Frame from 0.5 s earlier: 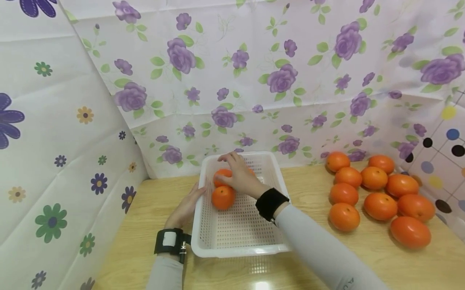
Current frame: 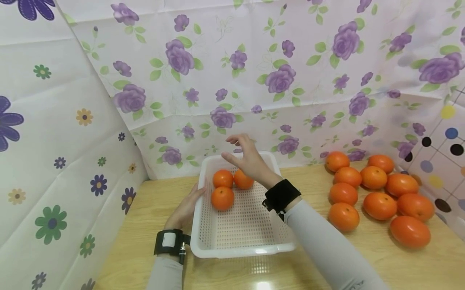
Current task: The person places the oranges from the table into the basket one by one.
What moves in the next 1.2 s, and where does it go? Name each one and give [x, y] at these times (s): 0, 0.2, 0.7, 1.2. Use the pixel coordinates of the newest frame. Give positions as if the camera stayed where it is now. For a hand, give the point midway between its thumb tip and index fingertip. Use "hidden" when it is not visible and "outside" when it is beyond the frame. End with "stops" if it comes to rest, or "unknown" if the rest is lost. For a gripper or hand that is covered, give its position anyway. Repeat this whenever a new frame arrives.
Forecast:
right hand: [223, 148] [227, 142] [249, 136] [272, 135]

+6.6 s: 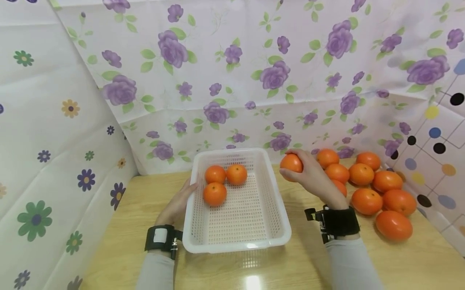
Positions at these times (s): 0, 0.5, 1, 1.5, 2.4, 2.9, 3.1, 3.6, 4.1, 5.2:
orange: [291, 167] [270, 158] [251, 160] [238, 176] [239, 192] stops
right hand: [279, 160] [259, 154] [240, 156] [228, 172] [227, 185] [224, 191] [223, 190] [223, 188] [226, 175] [241, 144]

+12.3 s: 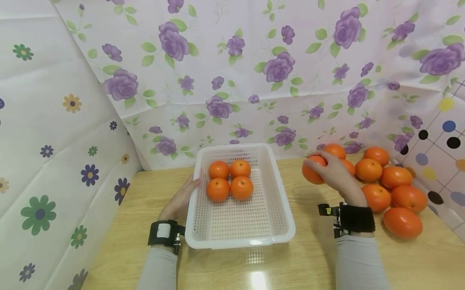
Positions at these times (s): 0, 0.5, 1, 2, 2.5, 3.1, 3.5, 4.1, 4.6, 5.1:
orange: hidden hidden [290, 157] [244, 165] [223, 179] [215, 195] [211, 204] [213, 208] [213, 211] [215, 212]

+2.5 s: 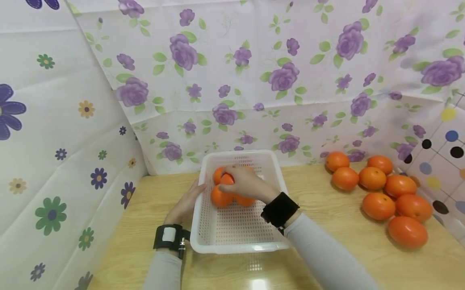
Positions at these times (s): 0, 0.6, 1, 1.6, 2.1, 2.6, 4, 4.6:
orange: [228, 184] [220, 200] [216, 208] [217, 213] [218, 216] [219, 217] stops
right hand: [217, 181] [208, 199] [205, 208] [207, 215] [210, 218] [212, 222] [224, 166] [262, 146]

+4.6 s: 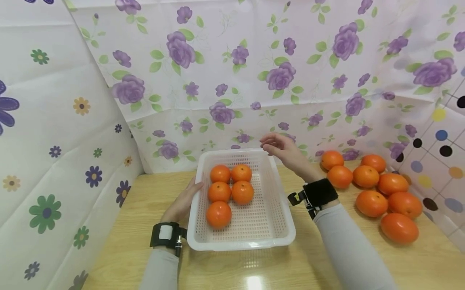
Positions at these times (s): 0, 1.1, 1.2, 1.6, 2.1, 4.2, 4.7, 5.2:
orange: [339, 177] [339, 177] [339, 177] [339, 177] [339, 177] hidden hidden [323, 161]
right hand: [259, 144] [310, 144] [315, 145] [325, 152] [327, 161] unknown

